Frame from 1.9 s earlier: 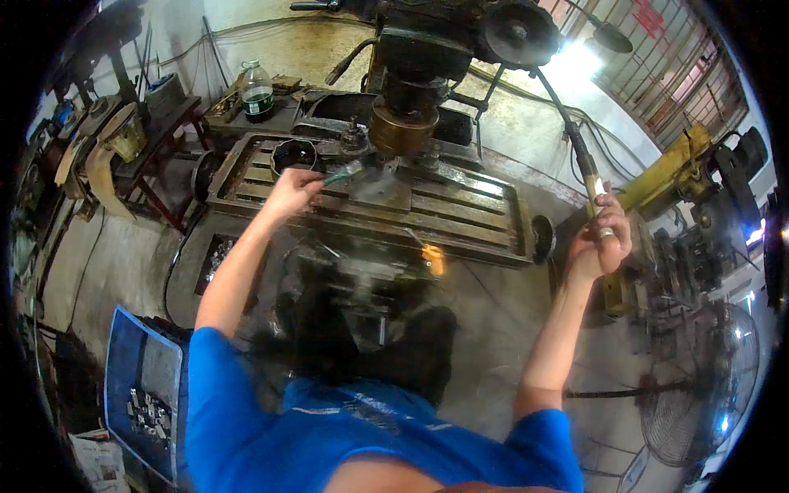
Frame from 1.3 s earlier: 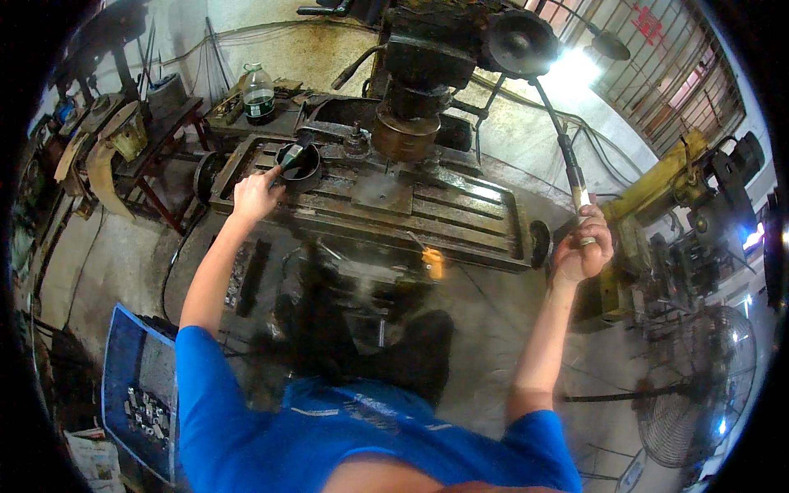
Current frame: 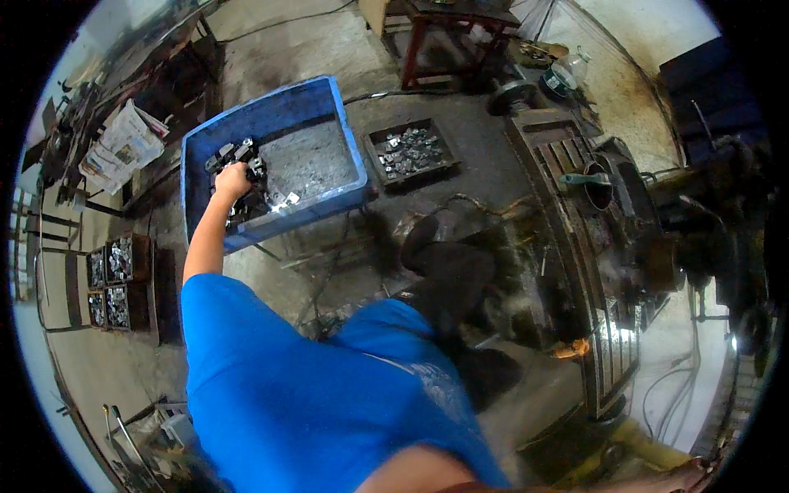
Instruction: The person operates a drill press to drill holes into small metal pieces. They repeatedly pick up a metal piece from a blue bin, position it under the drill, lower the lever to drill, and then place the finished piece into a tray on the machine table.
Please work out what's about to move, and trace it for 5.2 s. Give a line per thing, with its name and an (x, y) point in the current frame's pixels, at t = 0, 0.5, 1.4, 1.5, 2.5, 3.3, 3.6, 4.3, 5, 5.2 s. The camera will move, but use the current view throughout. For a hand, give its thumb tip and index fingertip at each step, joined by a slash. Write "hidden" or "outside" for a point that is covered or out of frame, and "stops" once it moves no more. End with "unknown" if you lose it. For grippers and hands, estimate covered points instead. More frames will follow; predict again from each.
orange air blow gun: (571, 350) (571, 350) (583, 346) (545, 335) (527, 317) (585, 331) (595, 358) (604, 336) (565, 335) (575, 348)
small metal block: hidden (254, 151) (559, 229) (559, 235) (530, 240) (557, 253) (603, 267) (607, 258) (620, 260) (620, 260)
left hand: (244, 181)/(244, 169) (257, 161)/(255, 146) (554, 229)/(559, 221) (554, 240)/(562, 227) (532, 232)/(530, 237) (551, 263)/(557, 242) (595, 271)/(604, 254) (602, 265)/(599, 248) (616, 271)/(609, 252) (613, 262)/(615, 244)

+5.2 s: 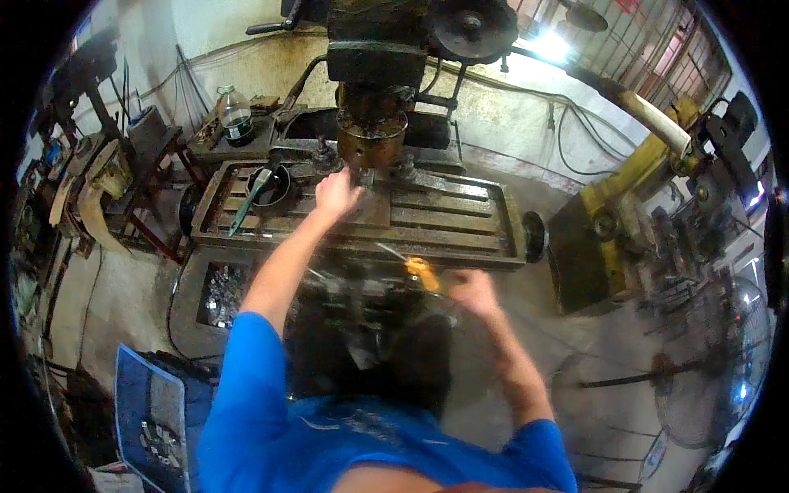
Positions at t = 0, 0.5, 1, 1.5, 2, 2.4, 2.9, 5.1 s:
drill press feed lever with pale grip: (632, 105) (632, 105) (608, 133) (596, 145) (596, 170) (580, 147) (579, 167) hidden
left hand: (361, 189)/(346, 178) (363, 186)/(350, 176) (364, 187)/(350, 175) (363, 186)/(349, 176) (369, 185)/(356, 172) (325, 188)/(324, 173) (285, 245)/(282, 229) (180, 445)/(169, 440)
right hand: (456, 286)/(457, 272) (703, 154)/(679, 99) (659, 191)/(645, 160) (638, 207)/(628, 185) (625, 216)/(619, 208) (564, 195)/(573, 193) (555, 211)/(560, 218) (663, 198)/(683, 176)

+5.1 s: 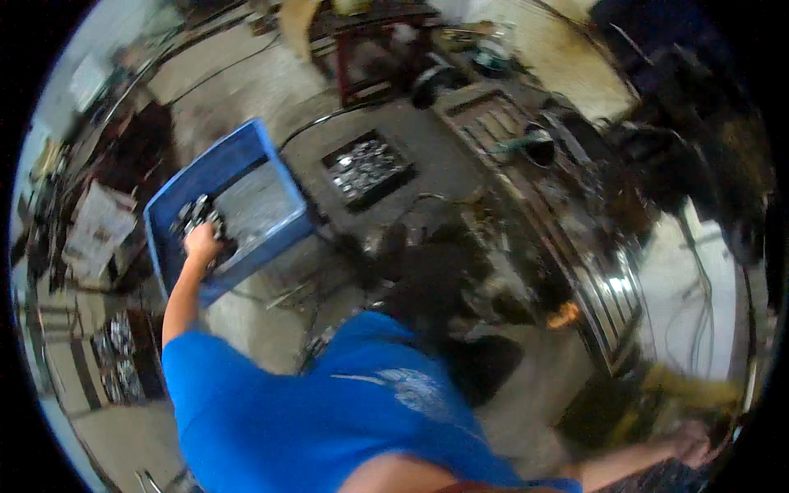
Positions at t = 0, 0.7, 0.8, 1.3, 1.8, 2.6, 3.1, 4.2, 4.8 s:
orange air blow gun: (562, 317) (572, 316) (583, 322) (521, 295) (601, 264) (607, 319) (607, 291) (564, 312) (564, 312)
small metal block: hidden (410, 158) (434, 171) (470, 205) (456, 203) (580, 218) (579, 214) (587, 212) (587, 212)
left hand: (218, 243)/(212, 232) (407, 148)/(408, 146) (436, 161)/(435, 157) (474, 193)/(474, 198) (460, 186)/(460, 191) (579, 214)/(570, 208) (574, 226)/(565, 210) (584, 218)/(577, 197) (583, 217)/(579, 197)

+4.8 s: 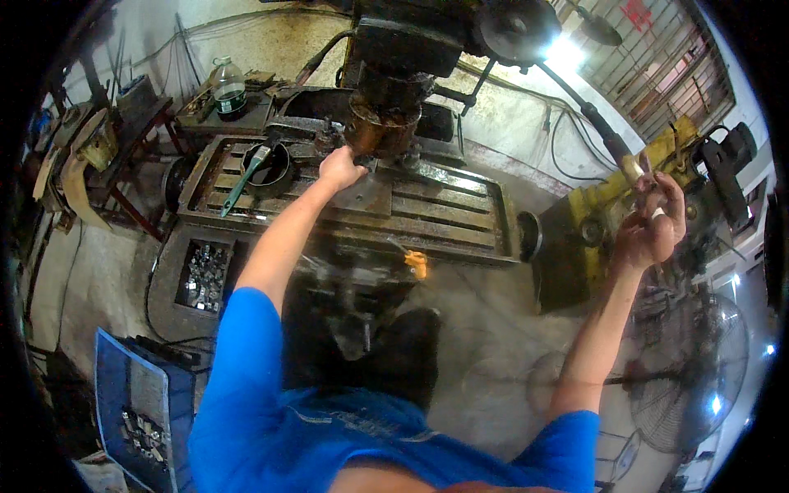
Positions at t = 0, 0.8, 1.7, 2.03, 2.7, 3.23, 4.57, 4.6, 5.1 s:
green-handled brush: (245, 180) (245, 180) (245, 180) (245, 180) (248, 174) (304, 181) (327, 194) (327, 193) (339, 193)
drill press feed lever with pale grip: (624, 155) (616, 157) (600, 169) (610, 165) (608, 165) (609, 175) (584, 190) (584, 189) (595, 188)
left hand: (365, 172)/(349, 159) (365, 171)/(346, 159) (364, 171)/(344, 161) (364, 172)/(347, 161) (244, 197)/(240, 164) (284, 192)/(285, 187) (305, 208)/(303, 198) (305, 210)/(303, 198) (321, 210)/(324, 194)
right hand: (669, 214)/(656, 172) (659, 209)/(652, 178) (630, 228)/(627, 198) (637, 217)/(638, 191) (634, 223)/(638, 194) (621, 228)/(628, 201) (594, 242)/(591, 224) (593, 243)/(590, 224) (600, 238)/(603, 212)

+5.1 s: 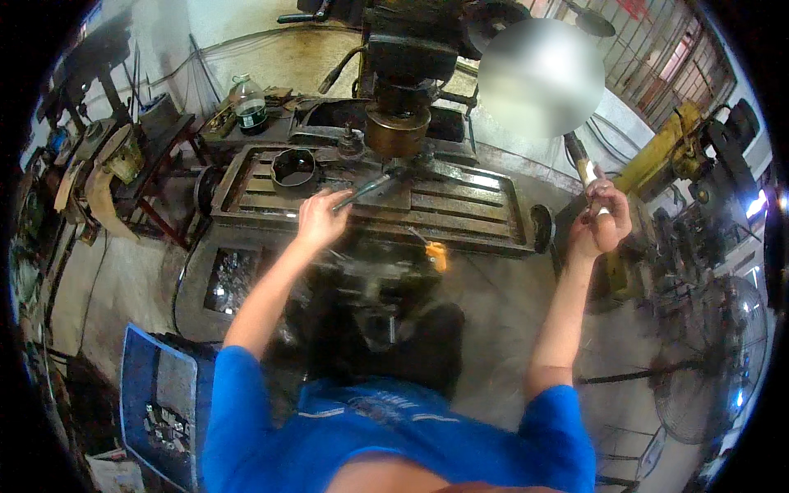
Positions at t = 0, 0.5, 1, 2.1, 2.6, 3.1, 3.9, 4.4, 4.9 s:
green-handled brush: (364, 191) (374, 190) (380, 180) (279, 175) (277, 183) stops
orange air blow gun: (436, 254) (436, 254) (436, 254) (437, 252) (396, 270) (379, 306) (411, 192) (412, 206) (371, 293)
drill press feed lever with pale grip: (582, 160) (587, 144) (614, 117) (639, 55) stops
left hand: (347, 207)/(350, 192) (356, 209)/(362, 192) (362, 201)/(368, 187) (278, 203)/(272, 179) (349, 273)/(354, 261) (341, 254)/(345, 253) (312, 251)/(318, 236) (312, 252)/(318, 245) (243, 296)/(244, 284)
right hand: (599, 212)/(600, 187) (625, 193)/(624, 172) (665, 144)/(658, 135) (449, 277)/(444, 266) (417, 293)/(423, 267) (408, 339)/(412, 332) (420, 209)/(428, 207) (420, 228)/(434, 227) (393, 317)/(387, 315)

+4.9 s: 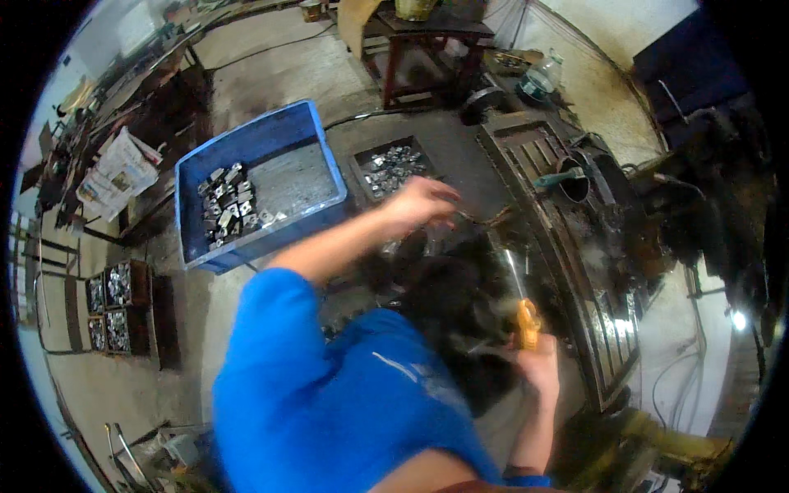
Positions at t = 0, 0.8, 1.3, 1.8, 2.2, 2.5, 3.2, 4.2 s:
orange air blow gun: (526, 322) (503, 319) (486, 311) (545, 323) (564, 355) (568, 353) (574, 369) (568, 336)
small metal block: hidden (239, 166) (342, 126) (534, 231) (566, 270) (565, 273) (590, 254) (603, 255)
left hand: (453, 209)/(459, 201) (236, 177)/(233, 172) (347, 136)/(346, 124) (527, 239)/(539, 223) (550, 262)/(566, 265) (551, 268)/(566, 267) (586, 259)/(583, 243) (597, 267)/(589, 251)
right hand: (519, 353)/(515, 345) (501, 352)/(501, 340) (483, 342)/(485, 324) (531, 355)/(533, 356) (552, 382)/(552, 381) (552, 381)/(556, 382) (552, 391)/(552, 387) (561, 345)/(562, 337)

